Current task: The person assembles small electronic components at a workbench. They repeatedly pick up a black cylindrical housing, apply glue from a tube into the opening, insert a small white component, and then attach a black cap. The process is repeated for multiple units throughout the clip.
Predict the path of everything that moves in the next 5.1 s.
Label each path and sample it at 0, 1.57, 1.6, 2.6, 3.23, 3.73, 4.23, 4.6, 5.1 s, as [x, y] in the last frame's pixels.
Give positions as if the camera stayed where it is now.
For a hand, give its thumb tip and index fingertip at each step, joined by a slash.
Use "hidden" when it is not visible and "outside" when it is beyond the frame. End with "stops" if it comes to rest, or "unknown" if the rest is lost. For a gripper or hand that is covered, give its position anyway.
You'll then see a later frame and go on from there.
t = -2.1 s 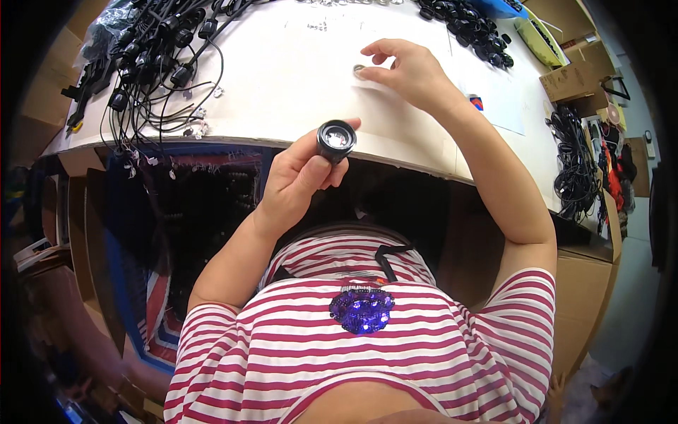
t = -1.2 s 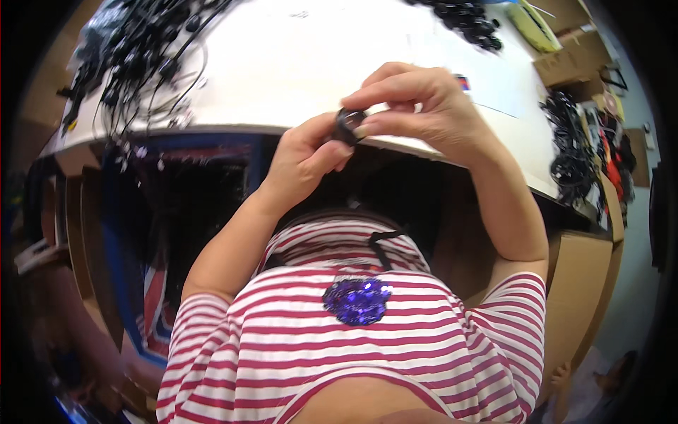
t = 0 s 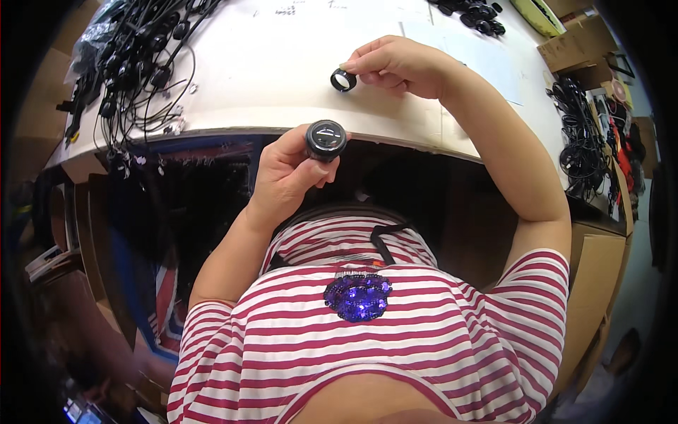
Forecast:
black cylindrical lamp housing with cable: [325, 142] [354, 164] [352, 159] [384, 155] [368, 135] [286, 86] [274, 77] hidden hidden
black ring cap: [343, 79] [379, 164] [375, 160] [408, 150] [395, 133] [282, 69] [251, 63] hidden hidden
left hand: [328, 162]/[342, 134] [339, 170]/[347, 156] [338, 170]/[347, 157] [389, 176]/[391, 152] [355, 148]/[359, 127] [303, 107]/[311, 115] [261, 86]/[292, 66] [285, 71]/[306, 33] [321, 74]/[330, 52]
right hand: [352, 60]/[357, 71] [385, 194]/[385, 149] [379, 191]/[387, 148] [405, 176]/[410, 139] [391, 162]/[402, 135] [370, 174]/[383, 136] [369, 202]/[376, 201] [585, 156]/[563, 140] unknown

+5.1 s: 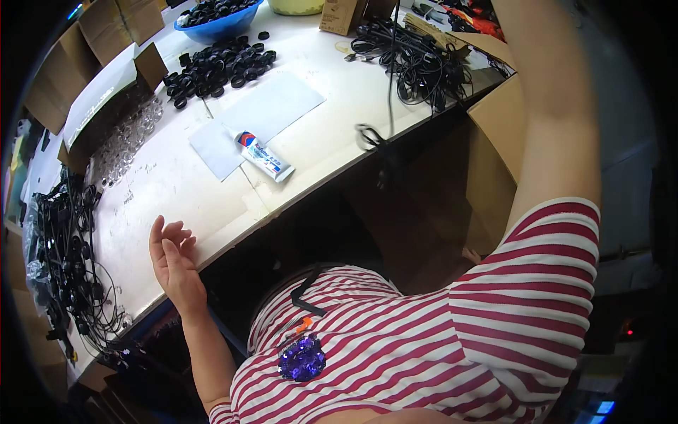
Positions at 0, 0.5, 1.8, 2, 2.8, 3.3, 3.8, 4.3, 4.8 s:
black cylindrical lamp housing with wired LED: hidden hidden hidden hidden [144, 225] [145, 243] [147, 277] [158, 302] [246, 282]
left hand: [164, 241]/[161, 218] [167, 247]/[164, 224] [55, 274]/[49, 277] [56, 263]/[54, 271] [81, 340]/[79, 337] [136, 337]/[142, 280] [135, 332]/[127, 278] [161, 317]/[158, 269] [261, 281]/[257, 261]

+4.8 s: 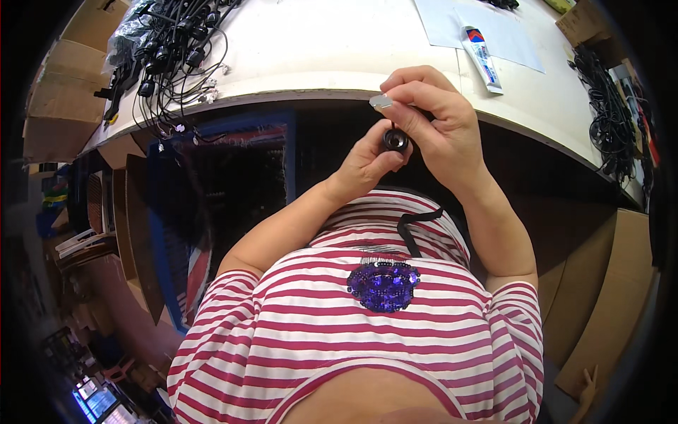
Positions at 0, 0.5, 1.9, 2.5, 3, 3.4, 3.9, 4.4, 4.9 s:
black cylindrical lamp housing with wired LED: [395, 141] hidden hidden hidden hidden hidden hidden [360, 110] [354, 98]
left hand: [400, 155]/[408, 135] [342, 122]/[333, 106] [360, 100]/[370, 105] [379, 117]/[379, 119] [378, 103]/[381, 105] [376, 102]/[380, 108] [389, 127]/[385, 93] [380, 119]/[377, 106] [400, 111]/[388, 99]
right hand: [387, 108]/[383, 104] [379, 115]/[382, 128] [393, 116]/[390, 104] [408, 119]/[406, 110] [406, 121]/[404, 108] [403, 121]/[401, 110] [404, 103]/[396, 95] [407, 178]/[390, 173] [462, 36]/[472, 44]

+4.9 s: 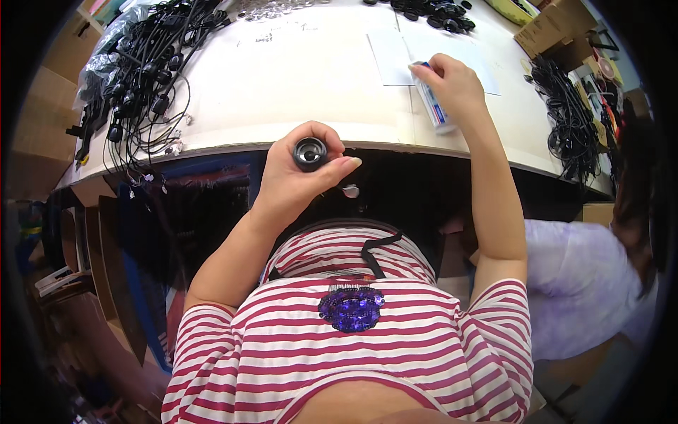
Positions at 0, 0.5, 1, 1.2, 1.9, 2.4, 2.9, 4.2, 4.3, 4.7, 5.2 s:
black cylindrical lamp housing with wired LED: [309, 154] [314, 163] [308, 166] [305, 168] [312, 149] [322, 168] [318, 165] [301, 154] [313, 153] [305, 160] [312, 164]
white glue tube: [430, 98] [363, 176] [357, 187] [356, 189] [367, 166] [368, 193] [362, 190] [419, 196] [443, 198] [431, 189] [406, 196]
left hand: [353, 163]/[341, 151] [350, 169]/[349, 154] [347, 173]/[345, 159] [343, 175]/[340, 161] [354, 156]/[356, 140] [359, 180]/[360, 162] [356, 175]/[352, 164] [328, 163]/[325, 153] [344, 165]/[336, 158] [338, 170]/[326, 167] [325, 176]/[337, 166]
right hand: [415, 72]/[425, 77] [353, 156]/[361, 156] [342, 165]/[358, 169] [341, 166]/[354, 171] [367, 139]/[371, 146] [359, 169]/[367, 173] [352, 166]/[363, 172] [418, 155]/[409, 166] [434, 157]/[415, 173] [409, 147]/[403, 184] [376, 156]/[375, 194]

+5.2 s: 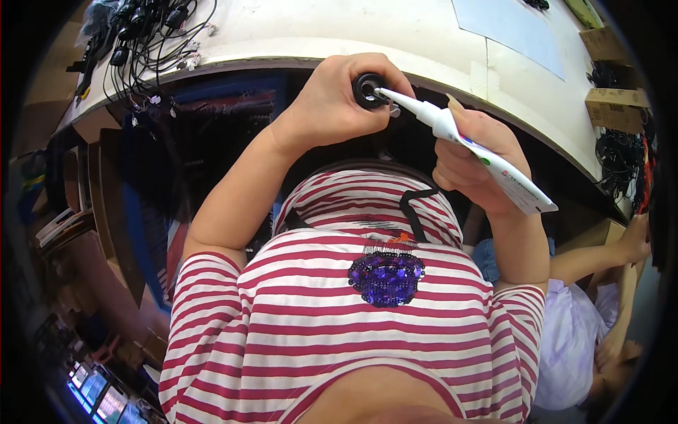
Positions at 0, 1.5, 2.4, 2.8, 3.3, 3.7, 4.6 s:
black cylindrical lamp housing with wired LED: [370, 91] [319, 9] [397, 79] [343, 17] [309, 17] [332, 9] outside
white glue tube: [482, 156] [505, 35] stops
left hand: [384, 108]/[401, 100] [320, 14]/outside [440, 109]/[435, 40] [373, 49]/outside [325, 45]/outside [295, 21]/[374, 4] [230, 10]/outside
right hand: [461, 99]/[454, 144] [378, 146]/[379, 126] [360, 147]/[362, 147] [444, 116]/[431, 106] outside outside outside

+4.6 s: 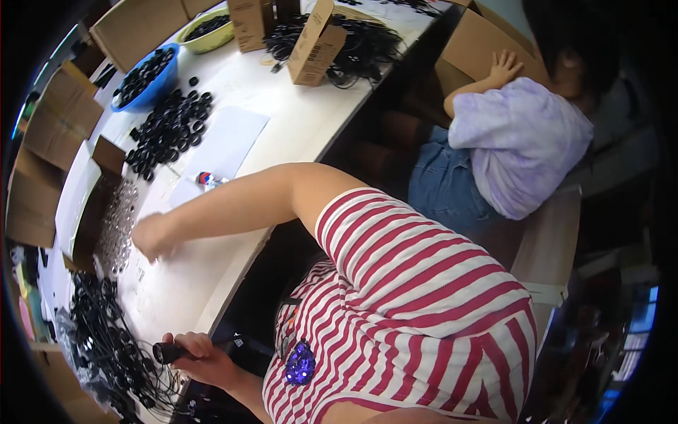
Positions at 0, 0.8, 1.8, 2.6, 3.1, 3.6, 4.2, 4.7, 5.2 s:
black cylindrical lamp housing with wired LED: [167, 352] [182, 308] [183, 308] [190, 289] [192, 287] [198, 295] [183, 309] [206, 282] [210, 279]
small clear lens: hidden [150, 269] [175, 308] [187, 287] [190, 284] [196, 294] [177, 308] [203, 276] hidden
black ring cap: hidden hidden hidden hidden hidden hidden [185, 248] [187, 273] [197, 277]
left hand: [171, 366]/[164, 331] [187, 320]/[190, 295] [183, 318]/[187, 293] [197, 302]/[202, 277] [196, 301]/[202, 276] [202, 305]/[205, 283] [184, 316]/[188, 292] [211, 292]/[214, 275] [218, 286]/[220, 273]
right hand: [157, 256]/[157, 252] [159, 272]/[154, 263] [198, 137]/[204, 131] [175, 146]/[171, 143] [143, 225]/[135, 219] [204, 146]/[204, 139] [194, 255]/[190, 242] [198, 275]/[175, 269] [213, 276]/[185, 277]

